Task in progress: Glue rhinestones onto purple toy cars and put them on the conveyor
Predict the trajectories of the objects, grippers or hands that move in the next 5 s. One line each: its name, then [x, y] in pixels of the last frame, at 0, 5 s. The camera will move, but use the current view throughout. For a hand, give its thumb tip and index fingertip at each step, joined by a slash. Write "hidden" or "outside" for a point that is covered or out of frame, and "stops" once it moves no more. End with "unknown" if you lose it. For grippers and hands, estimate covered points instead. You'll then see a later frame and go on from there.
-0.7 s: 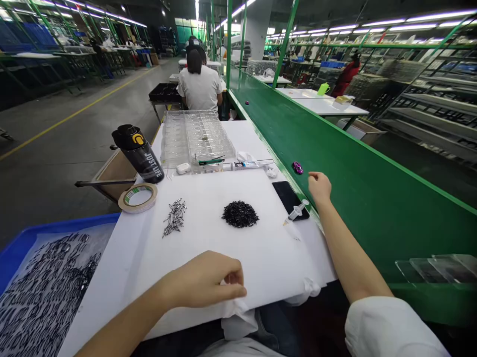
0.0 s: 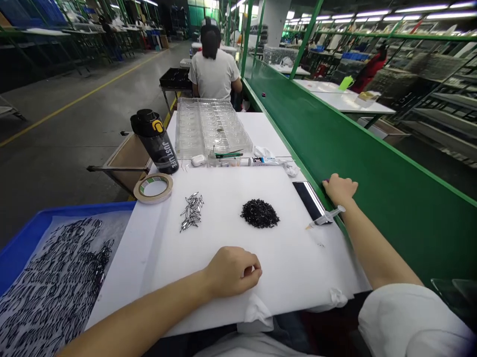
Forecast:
left hand: [257, 271]/[257, 275] [245, 260]/[246, 252]

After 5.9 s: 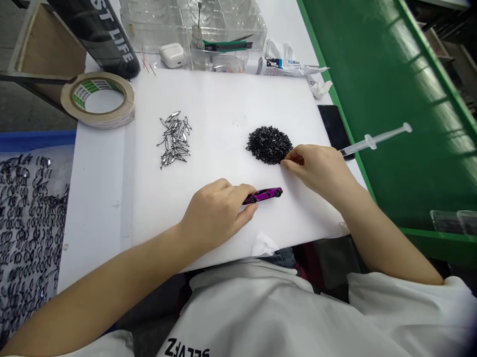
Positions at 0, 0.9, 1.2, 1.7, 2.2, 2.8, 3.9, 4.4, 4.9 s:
purple toy car: [262, 196] [259, 196] [260, 196] [259, 197] [262, 200] [262, 208] stops
pile of silver trim pieces: [175, 140] [175, 140] [175, 140] [175, 140] [175, 140] [175, 140] [199, 153] [193, 162] [204, 161]
left hand: [251, 202]/[252, 193] [252, 202]/[252, 193] [252, 201]/[251, 193] [251, 202]/[251, 194] [252, 209]/[254, 198] outside/[276, 307] [217, 186]/[200, 147] [196, 181]/[182, 154] [219, 200]/[216, 170]
right hand: [287, 162]/[287, 165] [265, 199]/[262, 202] [266, 199]/[259, 201] [270, 198]/[258, 201] [302, 170]/[296, 175] [240, 153]/[227, 152] [208, 136]/[193, 131] [212, 145]/[190, 151] [207, 157]/[190, 158]

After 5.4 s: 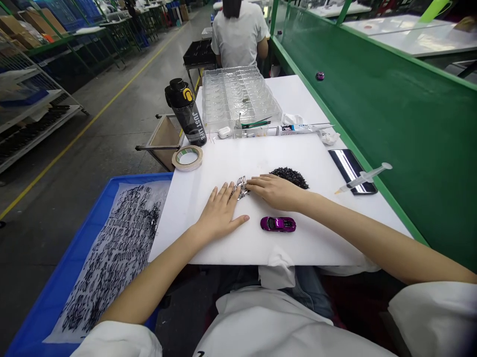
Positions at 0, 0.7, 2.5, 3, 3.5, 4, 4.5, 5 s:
purple toy car: [278, 224] [278, 224] [278, 224] [278, 224] [278, 224] [281, 224] [283, 237] [284, 237]
white wiping cloth: [279, 269] [279, 269] [278, 283] [280, 278] [284, 278] [282, 261] stops
small black-edged trim piece: hidden hidden [297, 293] [292, 290] [300, 290] [309, 248] [288, 232] [290, 233]
left hand: [248, 215]/[239, 188] [245, 220]/[240, 189] [279, 288]/[282, 291] [296, 299]/[291, 290] [288, 297]/[293, 295] [269, 231]/[279, 216] [279, 241]/[281, 226] [282, 233]/[285, 232]
right hand: [260, 192]/[245, 187] [263, 189]/[249, 187] [302, 294]/[301, 296] [298, 290]/[295, 288] [311, 289]/[307, 290] [320, 250]/[319, 249] [298, 236]/[295, 234] [298, 236]/[295, 234]

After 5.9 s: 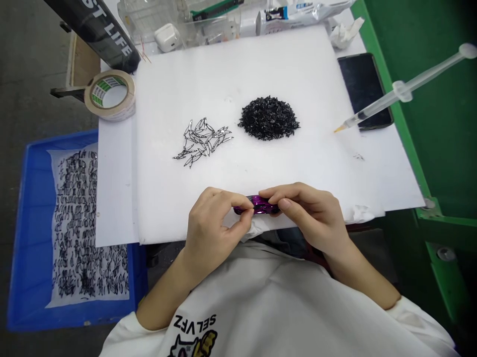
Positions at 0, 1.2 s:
left hand: [244, 206]/[250, 210] [244, 217]/[249, 200]
right hand: [278, 202]/[269, 203] [267, 213]/[260, 202]

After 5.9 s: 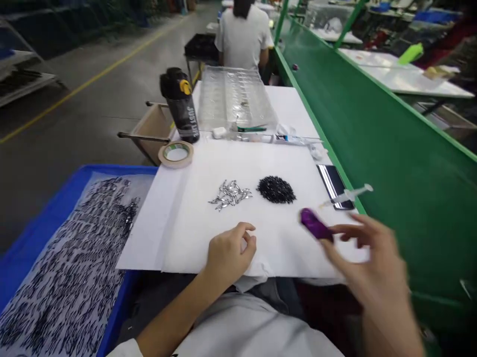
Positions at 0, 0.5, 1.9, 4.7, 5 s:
purple toy car: [316, 226] [270, 238] [266, 231] stops
clear glue syringe: [347, 196] [347, 196] [309, 227] hidden [343, 196]
left hand: [250, 238]/[253, 231] [266, 248]/[261, 224] [263, 234]/[263, 227] stops
right hand: [325, 241]/[348, 216] [299, 254]/[304, 227] [338, 218]/[311, 241] unknown

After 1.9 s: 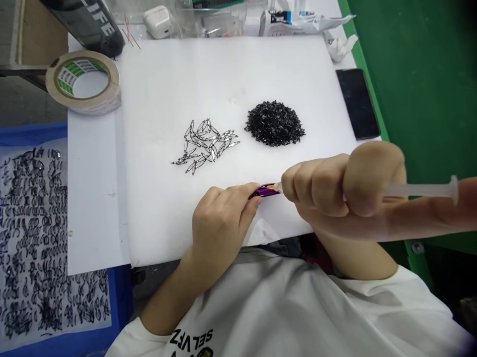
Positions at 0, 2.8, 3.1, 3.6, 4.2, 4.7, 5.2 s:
clear glue syringe: [365, 189] hidden [393, 112] stops

